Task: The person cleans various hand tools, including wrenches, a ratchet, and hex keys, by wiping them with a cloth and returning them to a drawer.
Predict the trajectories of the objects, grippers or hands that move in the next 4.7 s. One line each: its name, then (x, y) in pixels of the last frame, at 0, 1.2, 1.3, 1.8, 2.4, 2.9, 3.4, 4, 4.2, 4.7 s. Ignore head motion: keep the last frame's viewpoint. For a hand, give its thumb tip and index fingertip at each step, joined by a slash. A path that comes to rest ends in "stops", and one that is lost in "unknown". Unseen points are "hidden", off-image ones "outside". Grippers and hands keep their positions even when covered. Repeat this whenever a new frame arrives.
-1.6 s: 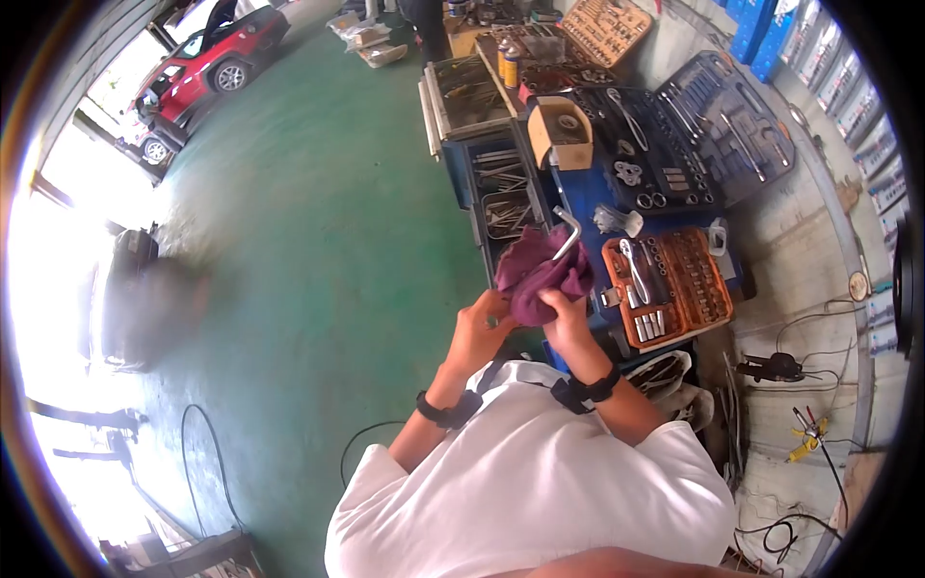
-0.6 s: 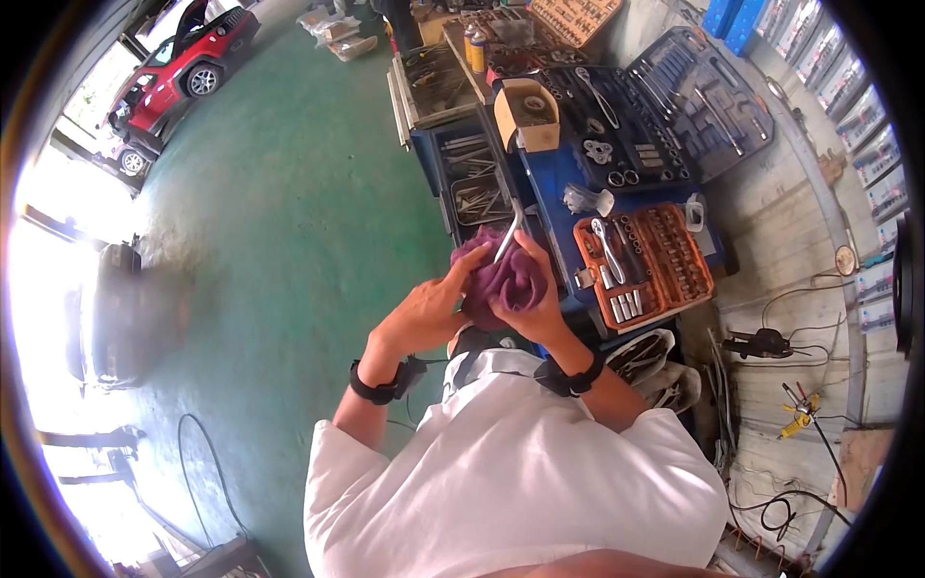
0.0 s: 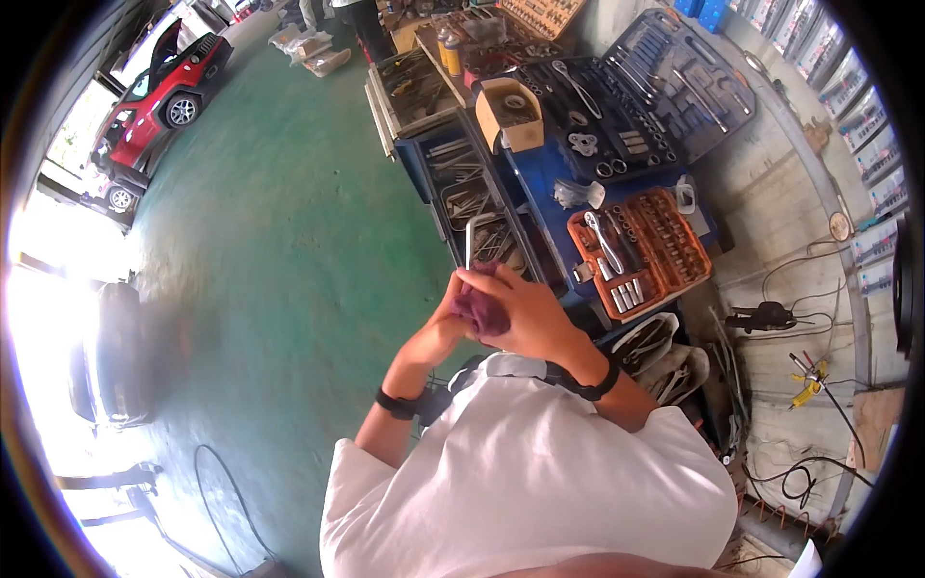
purple cloth: (481, 306) (446, 392) (449, 390) (428, 396) (429, 397) (404, 391) (394, 375) (363, 415) (364, 423) (358, 427)
left hand: (479, 332)/(484, 271) (436, 395)/(424, 395) (434, 397)/(423, 398) (418, 406)/(412, 405) (413, 403)/(409, 397) (400, 395)/(396, 392) (396, 393)/(382, 375) (366, 430)/(355, 417) (370, 440)/(356, 424) (363, 443)/(350, 429)
right hand: (482, 331)/(467, 266) (462, 414)/(447, 373) (461, 411)/(449, 375) (438, 410)/(425, 380) (442, 415)/(423, 388) (417, 400)/(396, 378) (396, 388)/(375, 357) (432, 338)/(443, 345) (432, 353)/(442, 360) (440, 351)/(447, 352)

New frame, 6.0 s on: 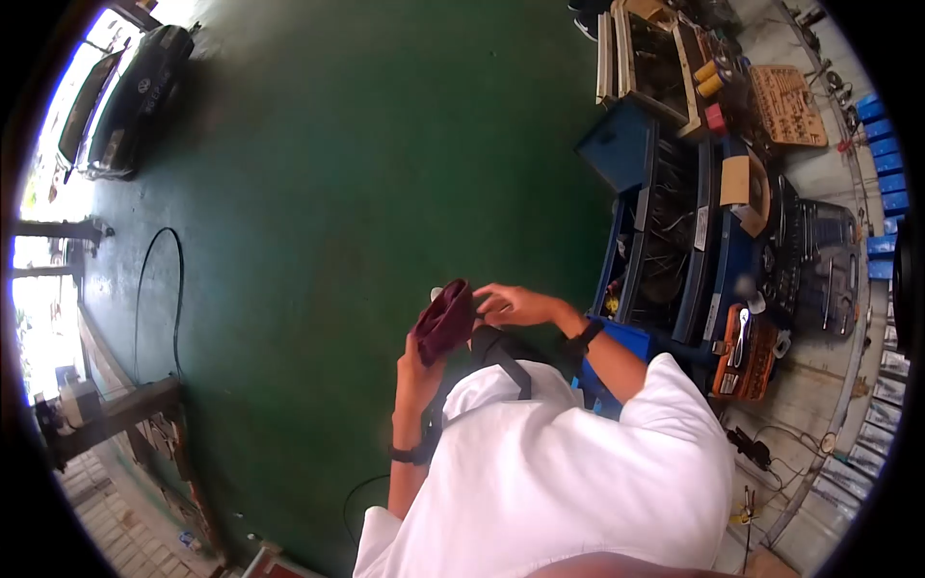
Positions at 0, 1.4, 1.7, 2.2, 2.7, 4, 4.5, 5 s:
purple cloth: (445, 321) (689, 233) (694, 242) (686, 225) (682, 203) (699, 220) (692, 218) (689, 210)
left hand: (440, 353)/(423, 327) (644, 243)/(628, 236) (657, 240)/(645, 229) (646, 217)/(639, 205) (646, 202)/(645, 191) (664, 201)/(656, 186) (673, 189)/(670, 194) (647, 184)/(665, 203)
right hand: (488, 323)/(476, 298) (688, 248)/(686, 231) (685, 260)/(697, 237) (676, 225)/(696, 218) (672, 220)/(694, 200) (696, 221)/(712, 221) (674, 217)/(714, 206) (677, 200)/(712, 211)

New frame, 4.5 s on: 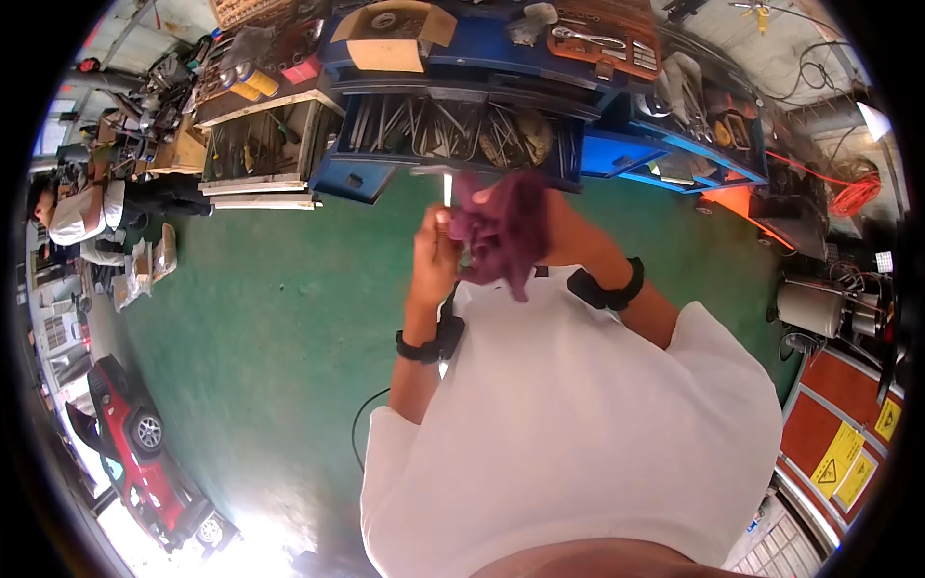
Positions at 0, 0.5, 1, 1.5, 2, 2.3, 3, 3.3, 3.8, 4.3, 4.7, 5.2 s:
purple cloth: (503, 231) (489, 227) (485, 201) (463, 251) (490, 239) (513, 228) (512, 226) (512, 244) (512, 235) stops
large silver hex key: (448, 195) (454, 184) (430, 195) (439, 209) (449, 227) (462, 222) (471, 232) (490, 243) (493, 243) (489, 233) (486, 225) (483, 242)
left hand: (450, 217)/(456, 216) (452, 252)/(471, 226) (437, 243)/(453, 231) (428, 242)/(426, 220) (445, 232)/(442, 221) (447, 221)/(443, 211) (460, 233)/(458, 222) (473, 242)/(472, 235) (488, 246)/(481, 233) (483, 248)/(478, 237) (474, 238)/(474, 222) (482, 247)/(480, 235)
right hand: (503, 251)/(482, 199) (480, 248)/(481, 183) (471, 234)/(466, 171) (464, 245)/(451, 216) (484, 260)/(477, 212) (501, 254)/(498, 204) (508, 247)/(485, 209) (509, 253)/(493, 226) (504, 256)/(496, 216) (503, 248)/(493, 212) (513, 241)/(501, 208) (520, 235)/(502, 207)

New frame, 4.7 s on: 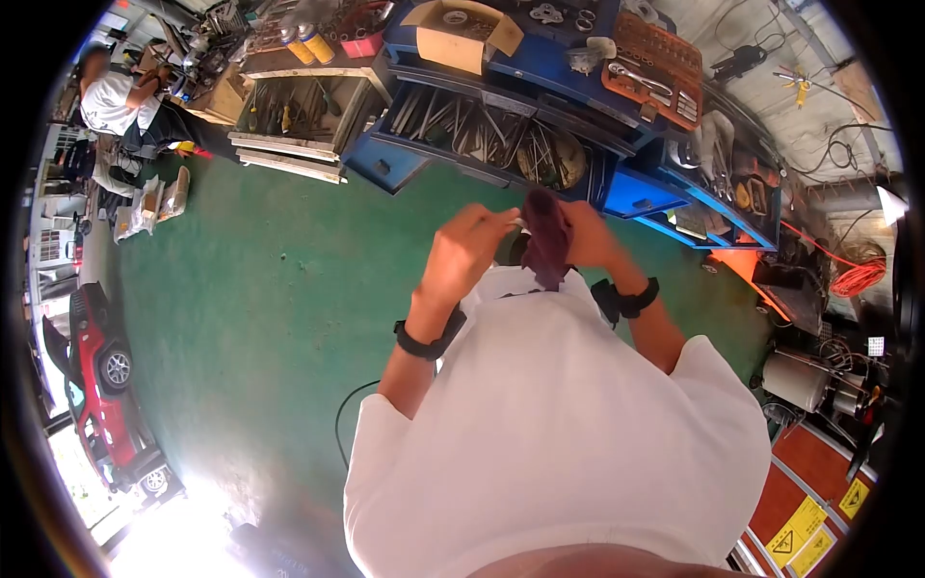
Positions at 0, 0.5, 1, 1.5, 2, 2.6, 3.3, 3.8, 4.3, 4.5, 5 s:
purple cloth: (545, 237) (540, 237) (554, 212) (568, 211) (566, 205) (511, 154) (459, 139) stops
large silver hex key: (520, 225) (514, 241) (492, 205) (555, 160) hidden hidden hidden hidden hidden hidden hidden
left hand: (508, 233)/(513, 217) (512, 245)/(513, 233) (466, 204)/(461, 204) (549, 152)/(542, 162) (554, 143)/(541, 144) (494, 172)/(488, 143) (456, 166)/(446, 139) (455, 163)/(448, 134) (461, 156)/(450, 131) (462, 159)/(449, 135) (458, 160)/(446, 138)
right hand: (540, 247)/(535, 214) (548, 242)/(538, 212) (553, 222)/(554, 189) (575, 228)/(581, 196) (574, 217)/(579, 191) (517, 178)/(526, 171) (502, 229)/(500, 229) (506, 226)/(503, 226) (509, 222)/(506, 220) (517, 237)/(514, 236) (512, 231)/(509, 234)

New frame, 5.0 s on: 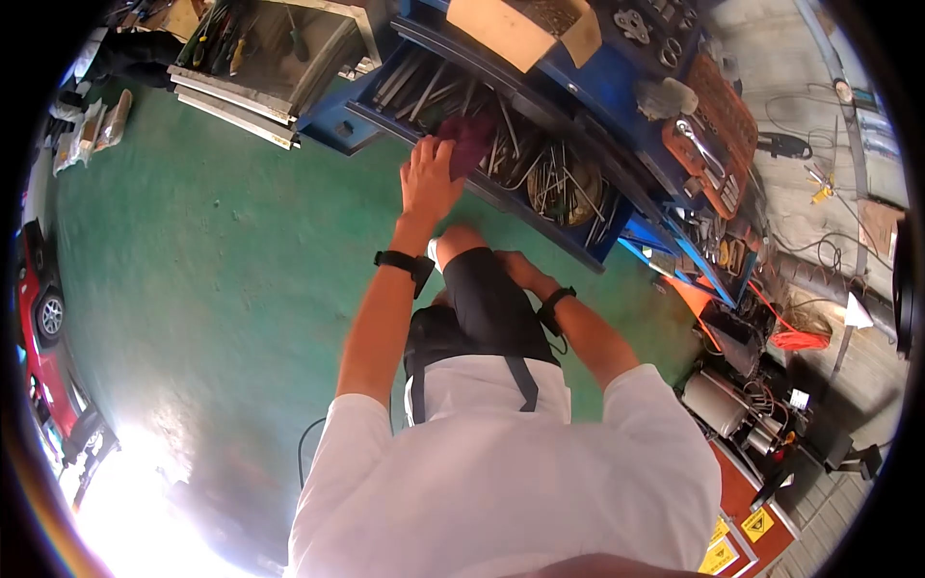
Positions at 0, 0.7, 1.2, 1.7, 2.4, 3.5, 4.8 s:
right hand: (494, 257)/(489, 257) (491, 240)/(487, 239) (495, 252)/(491, 251) (498, 256)/(497, 257) (503, 248)/(501, 250) (538, 329)/(543, 343) (613, 224)/(611, 223)

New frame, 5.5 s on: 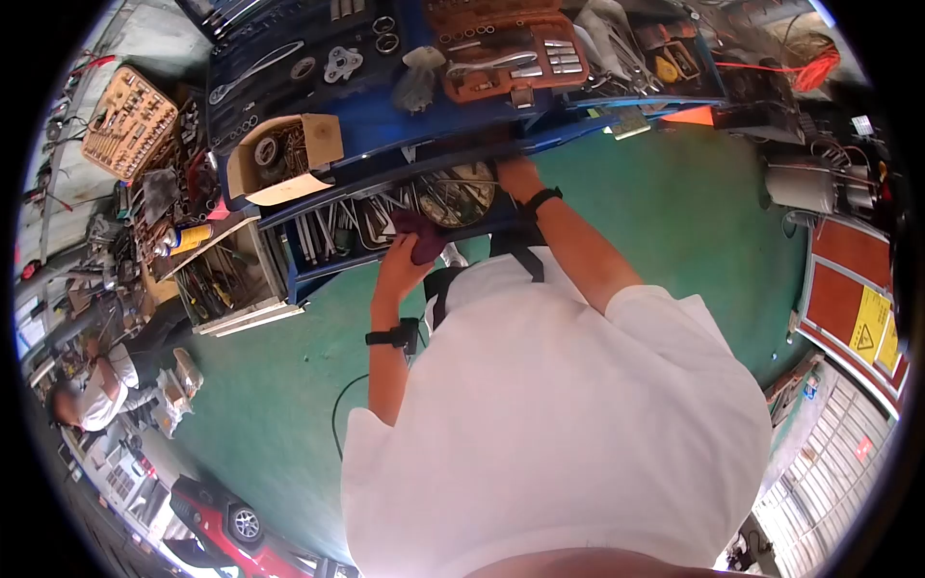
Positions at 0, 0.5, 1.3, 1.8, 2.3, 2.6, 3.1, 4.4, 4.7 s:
purple cloth: (418, 236) (415, 237) (400, 243) (353, 244) (349, 257) (347, 249) (353, 263) (347, 266) (348, 275)
slim silver hex key: hidden hidden (415, 247) (378, 240) (366, 246) (376, 257) (380, 271) (376, 276) (372, 278)
left hand: (431, 263)/(416, 237) (420, 261)/(410, 234) (392, 248)/(402, 222) (359, 250)/(347, 226) (362, 260)/(354, 236) (355, 265)/(347, 243) (362, 280)/(348, 251) (357, 283)/(335, 252) (347, 295)/(342, 268)
right hand: (503, 167)/(502, 164) (511, 186)/(517, 189) (427, 276)/(423, 281) (400, 255)/(398, 248) (382, 252)/(401, 254) (384, 253)/(415, 264) (386, 260)/(422, 267) (383, 268)/(425, 276) (379, 278)/(419, 275)

